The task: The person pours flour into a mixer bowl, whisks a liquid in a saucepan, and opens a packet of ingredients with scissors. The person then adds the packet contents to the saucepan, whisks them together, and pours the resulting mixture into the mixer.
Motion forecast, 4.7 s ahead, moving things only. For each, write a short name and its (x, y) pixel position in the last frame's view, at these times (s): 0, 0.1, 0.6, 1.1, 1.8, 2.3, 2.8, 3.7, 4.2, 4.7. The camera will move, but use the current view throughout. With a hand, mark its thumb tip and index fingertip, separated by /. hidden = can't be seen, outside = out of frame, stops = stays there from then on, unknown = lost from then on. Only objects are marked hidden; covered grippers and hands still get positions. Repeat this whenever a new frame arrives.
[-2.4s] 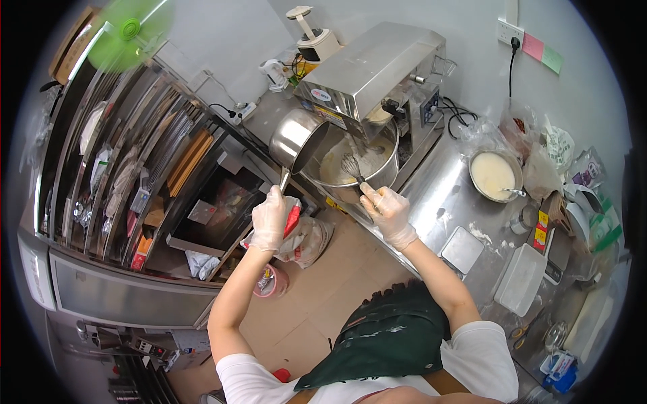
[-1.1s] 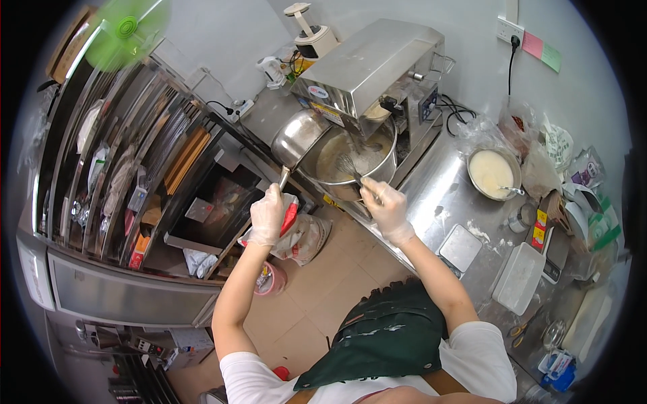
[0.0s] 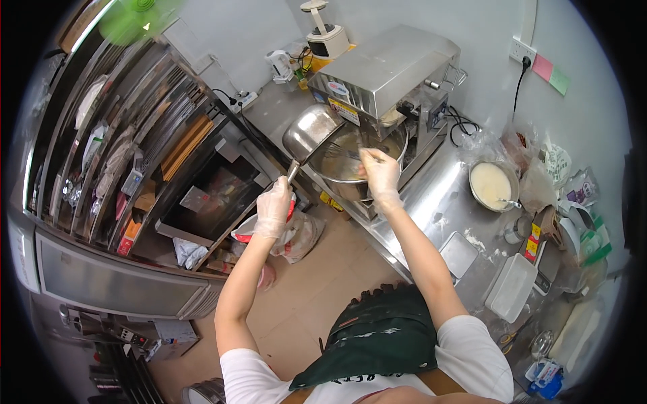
steel saucepan: (312, 133) (313, 133) (281, 197) (395, 243) (450, 199) stops
wire whisk: (353, 155) (354, 158) (359, 187) (458, 200) stops
wire mixer safety guard: (455, 78) (455, 78) (455, 78) (455, 78) (477, 79) (378, 10) (349, 151) (354, 162) stops
left hand: (289, 188)/(283, 187) (292, 188)/(284, 186) (282, 253)/(281, 255) (379, 282)/(375, 284) (398, 244)/(396, 245) (300, 124)/(279, 102) (312, 177)/(320, 168) (368, 67)/(363, 40) (370, 69)/(364, 47) (368, 68)/(365, 47)
right hand: (361, 152)/(359, 153) (364, 157)/(362, 158) (374, 205)/(370, 194) (444, 250)/(453, 230) (477, 76)/(473, 85) (438, 33)/(436, 27) (420, 144)/(423, 136) (430, 140)/(440, 135) (426, 138)/(436, 132) (426, 140)/(435, 132)

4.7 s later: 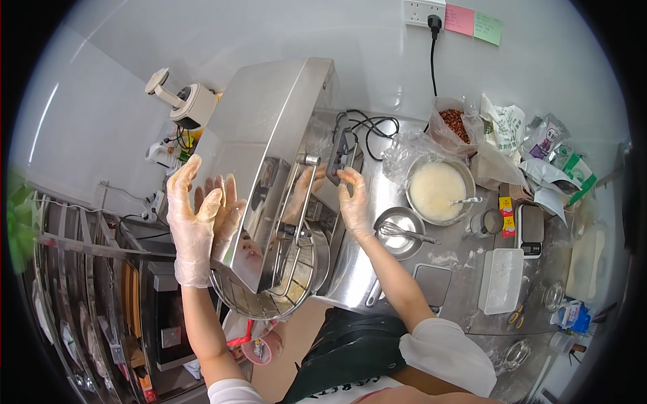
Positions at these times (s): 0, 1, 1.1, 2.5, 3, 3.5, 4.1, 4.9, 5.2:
left hand: (216, 191)/(197, 160) (215, 190)/(195, 162) (215, 190)/(194, 163) (313, 353)/(315, 354) (316, 350)/(321, 352) (314, 347)/(317, 350) (313, 348)/(317, 351) (322, 356)/(327, 357) (343, 377)/(345, 377)
right hand: (341, 187)/(347, 171) (349, 186)/(348, 176) (348, 185)/(347, 177) (387, 270)/(383, 263) (385, 279)/(381, 272) (386, 282)/(382, 276) (383, 284)/(381, 276) (357, 295)/(354, 291) (330, 317)/(327, 315)

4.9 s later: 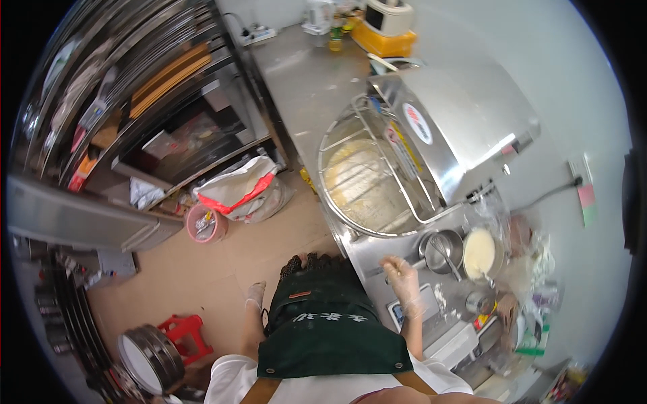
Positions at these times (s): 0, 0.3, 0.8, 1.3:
left hand: (265, 280)/(264, 285) (264, 313)/(263, 314) (268, 335)/(268, 334) (242, 373)/(245, 371)
right hand: (386, 267)/(384, 261) (351, 264)/(345, 260) (322, 256)/(317, 252) (219, 308)/(217, 305)

